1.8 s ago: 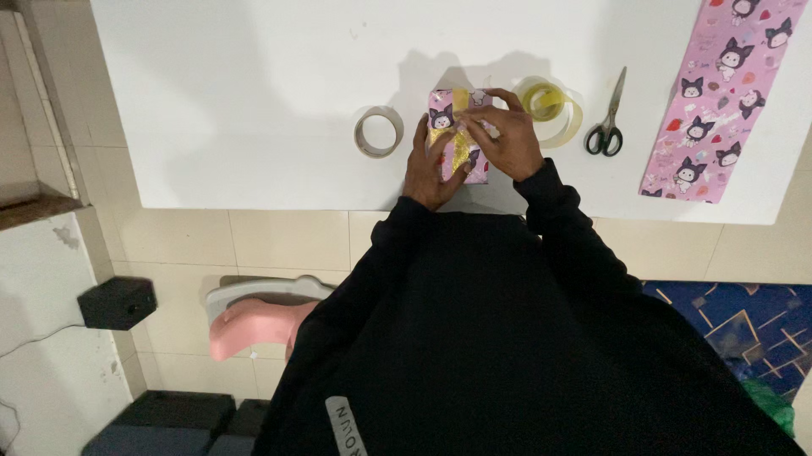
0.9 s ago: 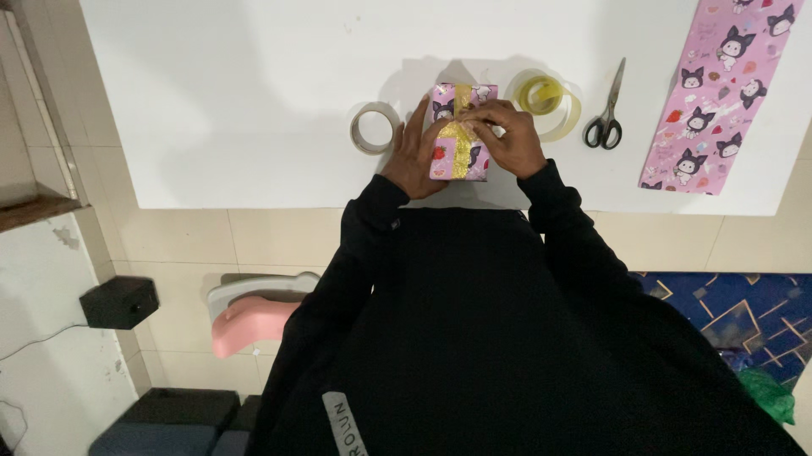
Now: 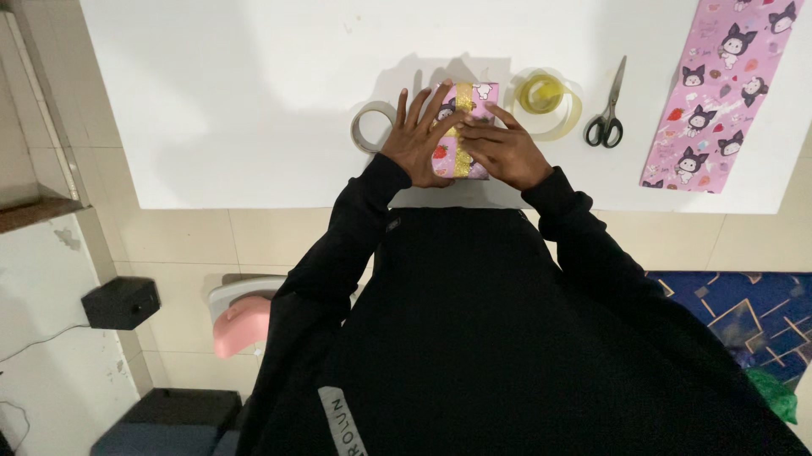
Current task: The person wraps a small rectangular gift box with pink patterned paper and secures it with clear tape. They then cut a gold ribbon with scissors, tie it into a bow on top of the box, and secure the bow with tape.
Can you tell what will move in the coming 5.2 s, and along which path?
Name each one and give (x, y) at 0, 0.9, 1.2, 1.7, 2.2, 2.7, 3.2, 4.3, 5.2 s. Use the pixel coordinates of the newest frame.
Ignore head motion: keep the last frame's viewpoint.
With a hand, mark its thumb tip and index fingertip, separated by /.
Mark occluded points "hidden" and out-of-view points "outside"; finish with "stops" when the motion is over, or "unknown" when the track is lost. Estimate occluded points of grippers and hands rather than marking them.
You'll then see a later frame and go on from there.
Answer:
left hand: (452, 185)/(464, 112) (453, 183)/(464, 112) (446, 199)/(453, 99) (453, 188)/(461, 98) (453, 182)/(454, 106) (454, 182)/(465, 113) (459, 182)/(466, 115) (461, 186)/(468, 119) (462, 180)/(474, 113)
right hand: (466, 154)/(460, 144) (469, 160)/(462, 149) (463, 154)/(461, 146) (489, 114)/(486, 108) (465, 148)/(463, 140) (469, 154)/(466, 144) (473, 159)/(467, 150) (465, 183)/(467, 154) (472, 194)/(468, 165)

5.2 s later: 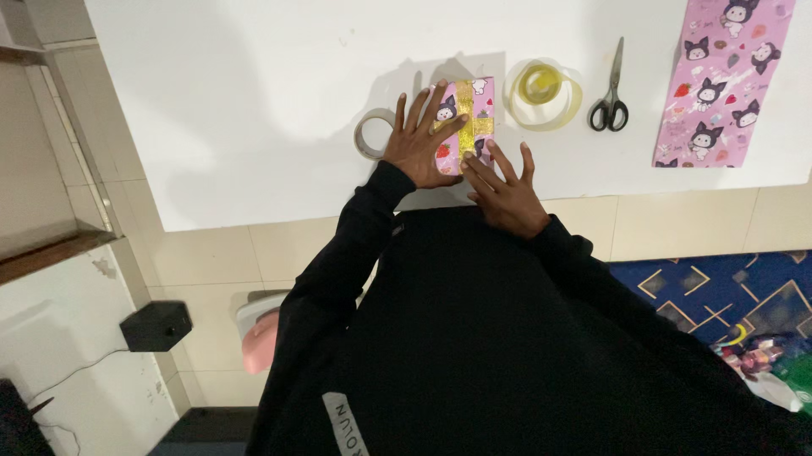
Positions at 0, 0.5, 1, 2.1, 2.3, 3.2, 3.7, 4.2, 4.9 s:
gold ribbon bow piece: hidden hidden hidden hidden hidden hidden (511, 112) (478, 113) (453, 104)
left hand: (460, 182)/(464, 116) (475, 179)/(462, 115) (471, 148)/(463, 119) (467, 130)/(459, 96) (463, 122)/(445, 81) (448, 131)/(451, 116) (503, 128)/(495, 101) (457, 109)/(452, 98) (445, 114)/(436, 97)
right hand: (471, 195)/(464, 167) (479, 197)/(516, 143) (470, 176)/(498, 124) (486, 203)/(516, 117) (504, 189)/(527, 117) (566, 87)/(571, 81) (527, 118)/(536, 114) (503, 127)/(513, 104) (468, 117)/(465, 110)

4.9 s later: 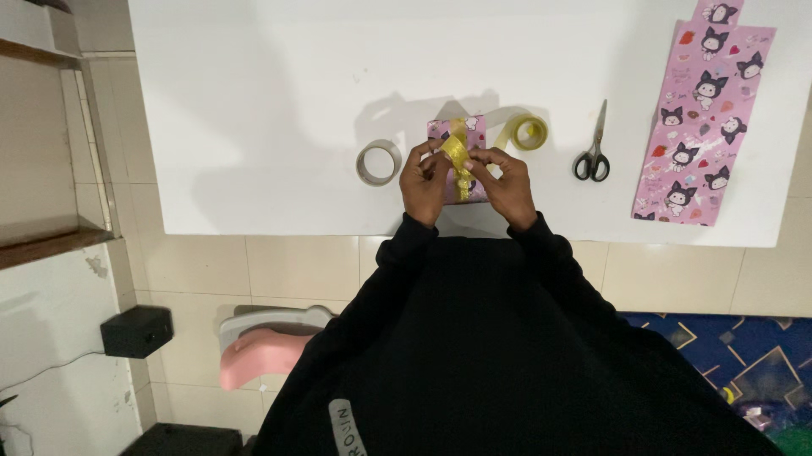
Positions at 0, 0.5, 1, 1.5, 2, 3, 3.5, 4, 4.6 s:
black-handled scissors: (595, 149) (595, 149) (595, 149) (595, 149) (595, 149) (595, 146) (595, 153) (525, 195) (479, 180)
gold ribbon bow piece: (454, 151) (450, 151) (443, 148) (451, 142) (466, 139) (470, 122) (473, 119) (475, 111) (464, 118)
left hand: (446, 158)/(440, 143) (448, 172)/(447, 155) (444, 160)/(444, 166) (449, 158)/(449, 162) (466, 152)/(465, 152) (471, 132)/(470, 138) (474, 132)/(473, 139) (475, 122)/(476, 129) (463, 125)/(465, 137)
right hand: (467, 163)/(465, 157) (463, 163)/(461, 163) (458, 171)/(464, 162) (480, 164)/(475, 153) (498, 177)/(496, 155) (577, 163)/(595, 155) (579, 163)/(599, 160) (538, 213)/(500, 203) (482, 200)/(461, 180)

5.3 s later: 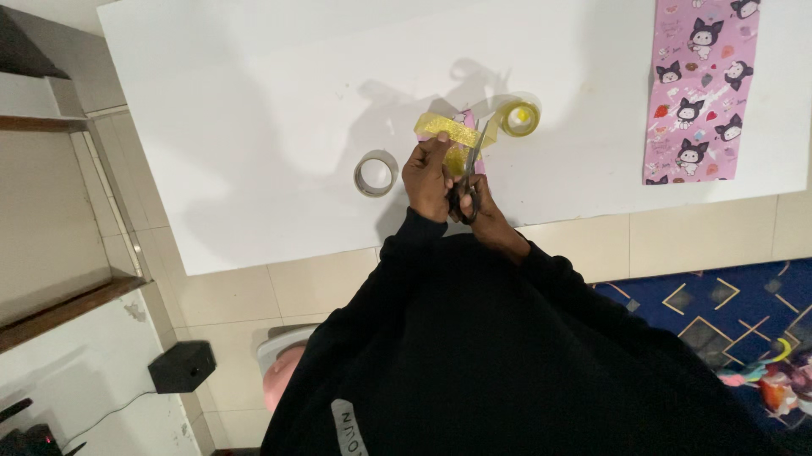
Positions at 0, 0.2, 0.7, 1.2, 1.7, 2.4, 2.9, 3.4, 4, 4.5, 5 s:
black-handled scissors: (469, 175) (469, 175) (469, 175) (469, 177) (472, 176) (476, 178) (481, 176) (565, 141) (571, 144) (569, 144) (558, 147)
gold ribbon bow piece: (444, 128) (445, 129) (444, 128) (442, 129) (444, 132) (448, 131) (448, 129) (448, 134) (452, 143) (453, 150) (451, 154)
left hand: (446, 137)/(447, 146) (443, 139)/(447, 149) (440, 137)/(446, 148) (441, 137)/(446, 147) (442, 141)/(448, 155) (445, 141)/(449, 153) (444, 138)/(450, 149) (451, 144)/(453, 149) (456, 158)/(452, 160) (458, 166)/(456, 169) (459, 170)/(455, 173)
right hand: (465, 196)/(460, 188) (464, 196)/(457, 190) (466, 197)/(458, 188) (472, 196)/(457, 188) (477, 195)/(462, 183) (471, 201)/(463, 186) (476, 197)/(468, 184) (545, 148)/(565, 147) (553, 150)/(578, 149) (558, 156)/(573, 151) (502, 175)/(498, 156)

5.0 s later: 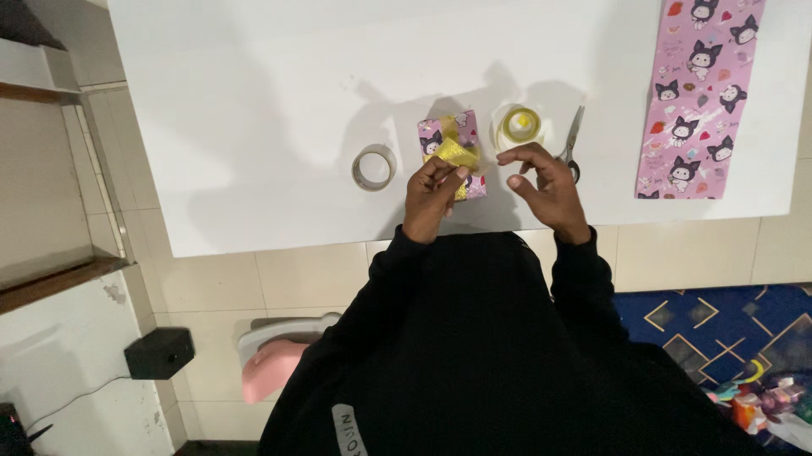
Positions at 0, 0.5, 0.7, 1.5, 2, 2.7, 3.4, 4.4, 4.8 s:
gold ribbon bow piece: (457, 155) (459, 159) (455, 159) (439, 156) (438, 156) (437, 156) (437, 160) stops
left hand: (463, 171)/(459, 174) (468, 178)/(462, 179) (465, 175)/(459, 175) (440, 163)/(440, 163) (440, 161)/(439, 161) (438, 162)/(431, 152) (441, 168)/(438, 164) (449, 173)/(445, 169) (449, 172)/(444, 173)
right hand: (506, 179)/(503, 160) (473, 172)/(478, 164) (470, 173)/(474, 166) (473, 160)/(491, 141) (461, 165)/(463, 153) (462, 164)/(459, 165) (458, 168)/(459, 162) (457, 174)/(456, 166) (460, 172)/(459, 151)

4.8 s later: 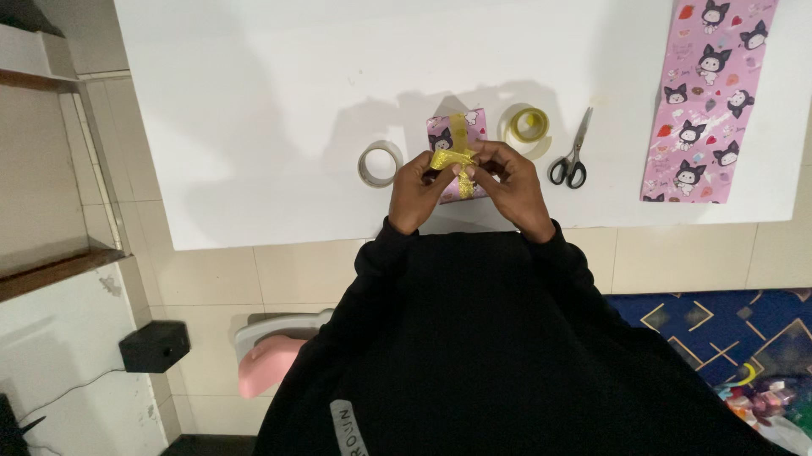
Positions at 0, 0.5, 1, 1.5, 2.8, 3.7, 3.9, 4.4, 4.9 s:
gold ribbon bow piece: (450, 158) (454, 169) (456, 171) (455, 174) (465, 174) (454, 160) (454, 158) stops
left hand: (457, 168)/(451, 169) (460, 178)/(453, 173) (464, 186)/(455, 176) (463, 184)/(455, 179) (459, 193)/(451, 146) (457, 170)/(450, 174) (456, 168)/(450, 175) (451, 161)/(449, 168) (450, 178)/(449, 163)
right hand: (468, 167)/(468, 147) (476, 174)/(473, 168) (474, 177)/(474, 180) (472, 178)/(469, 173) (475, 164)/(471, 164) (470, 168)/(469, 173) (468, 166)/(470, 171) (463, 161)/(461, 161) (464, 152)/(468, 148)

